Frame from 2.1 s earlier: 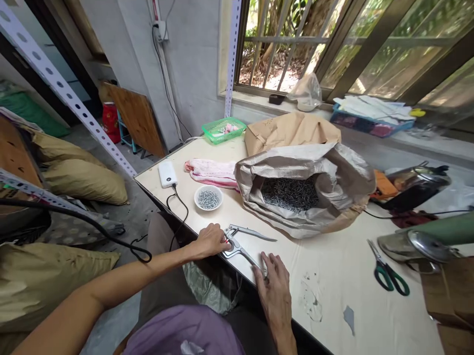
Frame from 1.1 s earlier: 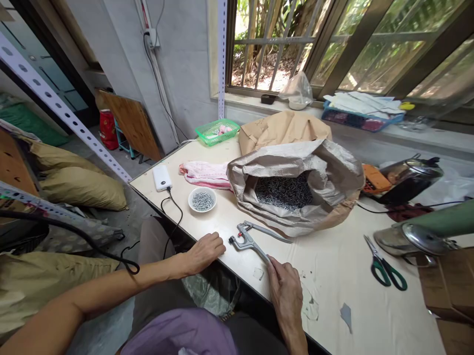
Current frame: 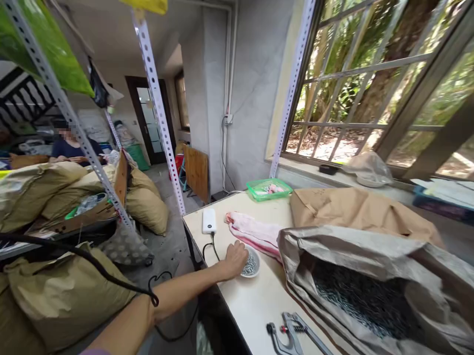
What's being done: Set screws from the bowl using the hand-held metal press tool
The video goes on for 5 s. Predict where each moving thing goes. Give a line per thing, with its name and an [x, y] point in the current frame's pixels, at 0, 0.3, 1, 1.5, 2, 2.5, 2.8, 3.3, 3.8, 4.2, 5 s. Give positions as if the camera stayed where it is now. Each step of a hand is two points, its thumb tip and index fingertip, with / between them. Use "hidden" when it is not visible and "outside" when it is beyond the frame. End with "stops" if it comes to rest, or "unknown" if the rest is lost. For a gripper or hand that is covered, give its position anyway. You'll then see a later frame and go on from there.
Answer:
small silver screw: hidden hidden [266, 338] [265, 341] [263, 340] [263, 341] [263, 332] [263, 343] [262, 344] [259, 351] [264, 343]
left hand: [242, 260]/[243, 260] [238, 260]/[241, 262] [263, 340]/[258, 343] [264, 346]/[261, 347] [261, 342]/[255, 349] [260, 347]/[257, 350] [269, 339]/[260, 334] [268, 354]/[256, 348] outside/[253, 350] outside outside/[256, 349]

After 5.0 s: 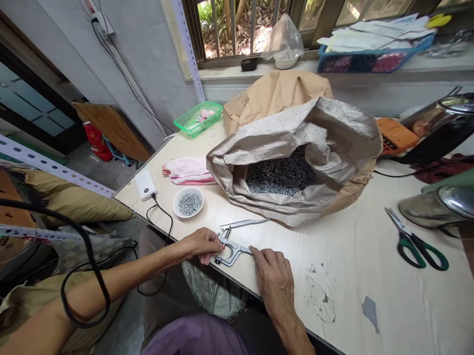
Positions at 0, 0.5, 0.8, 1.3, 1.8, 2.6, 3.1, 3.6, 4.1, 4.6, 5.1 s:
metal hand press tool: [236, 247] [233, 246] [233, 246] [233, 246] [236, 246] [235, 248] [235, 247] [234, 248] [235, 247] [236, 248] [248, 252]
small silver screw: [223, 246] [229, 256] [228, 257] [222, 245] [224, 247] [221, 248] [221, 250] [220, 252] [221, 253] [222, 253] hidden
left hand: [229, 250]/[219, 252] [232, 252]/[225, 259] [226, 254]/[228, 259] [223, 246]/[222, 250] [223, 248]/[221, 253] [224, 251]/[215, 256] [223, 254]/[214, 256] [226, 254]/[217, 256] [224, 255]/[218, 257] [222, 255]/[217, 258] [248, 264]/[253, 236]
right hand: [258, 257]/[251, 246] [232, 259]/[232, 257] [233, 262]/[230, 261] [246, 263]/[248, 248] [256, 260]/[254, 246] [259, 259]/[253, 251] [258, 259]/[253, 250] [259, 260]/[253, 250] [255, 257]/[250, 220] [255, 260]/[252, 230] [256, 259]/[252, 235]

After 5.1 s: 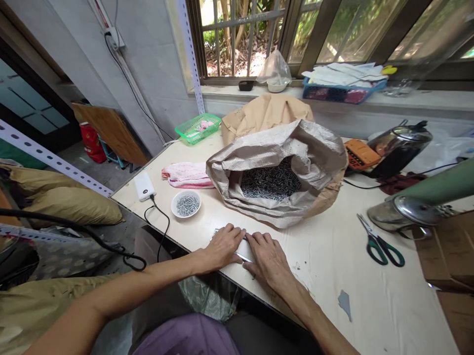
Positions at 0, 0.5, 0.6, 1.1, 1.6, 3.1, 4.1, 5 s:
metal hand press tool: [241, 251] [242, 250] [243, 251] [225, 247] [227, 244] [227, 238] [226, 240] [225, 244]
left hand: [240, 263]/[246, 236] [243, 254]/[237, 249] [244, 254]/[238, 250] [208, 233]/[205, 237] [212, 248]/[211, 251] [191, 204]/[192, 208] [212, 239]/[212, 241] [211, 247]/[210, 251]
right hand: [247, 258]/[245, 235] [253, 251]/[252, 255] [252, 250]/[253, 255] [252, 260]/[254, 237] [243, 252]/[239, 248] [241, 249]/[240, 240] [243, 250]/[236, 242] [241, 253]/[236, 244]

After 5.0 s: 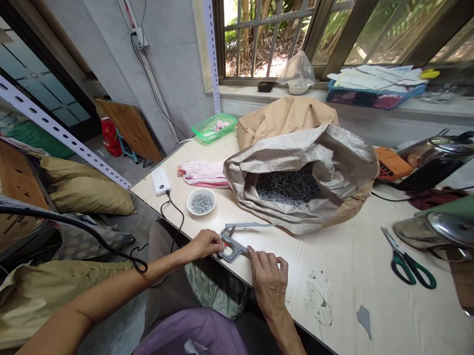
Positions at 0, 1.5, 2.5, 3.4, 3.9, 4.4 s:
metal hand press tool: [238, 246] [238, 246] [250, 250] [236, 244] stops
left hand: [224, 248]/[221, 251] [223, 251]/[217, 254] [250, 256]/[245, 249] [222, 248]/[218, 252] [214, 255]/[215, 257] [218, 253]/[217, 258]
right hand: [255, 256]/[249, 247] [250, 258]/[250, 224] [260, 254]/[258, 255] [253, 258]/[248, 252] [254, 260]/[251, 254] [255, 260]/[252, 250]

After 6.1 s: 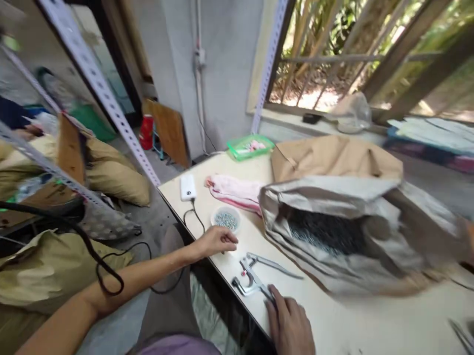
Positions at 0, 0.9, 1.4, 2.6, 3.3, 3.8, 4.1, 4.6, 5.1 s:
metal hand press tool: hidden [255, 288] [254, 286] [252, 289] [255, 289] [253, 286] [258, 290] [271, 301] [261, 295]
left hand: [237, 248]/[237, 244] [237, 281]/[237, 283] [236, 283]/[234, 282] [233, 284]/[227, 286] [235, 286]/[233, 289] [236, 286]/[233, 288] [255, 295]/[253, 283] [266, 306]/[264, 295] [264, 290]/[268, 265]

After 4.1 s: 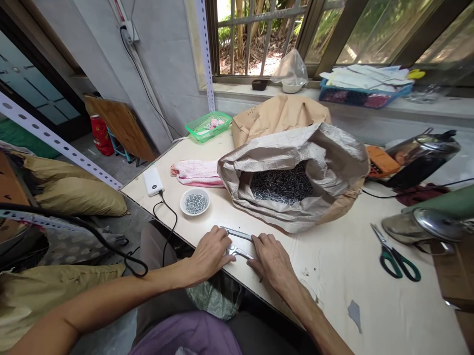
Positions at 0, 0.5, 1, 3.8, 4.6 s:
metal hand press tool: [236, 248] [248, 253] [235, 251] [232, 246] [230, 246]
left hand: [232, 253]/[230, 244] [244, 259]/[241, 250] [238, 246]/[238, 225] [199, 202]/[202, 203] [219, 238]/[216, 237]
right hand: [251, 257]/[251, 241] [260, 258]/[257, 260] [256, 261]/[261, 235] [247, 261]/[246, 251] [243, 255]/[242, 243]

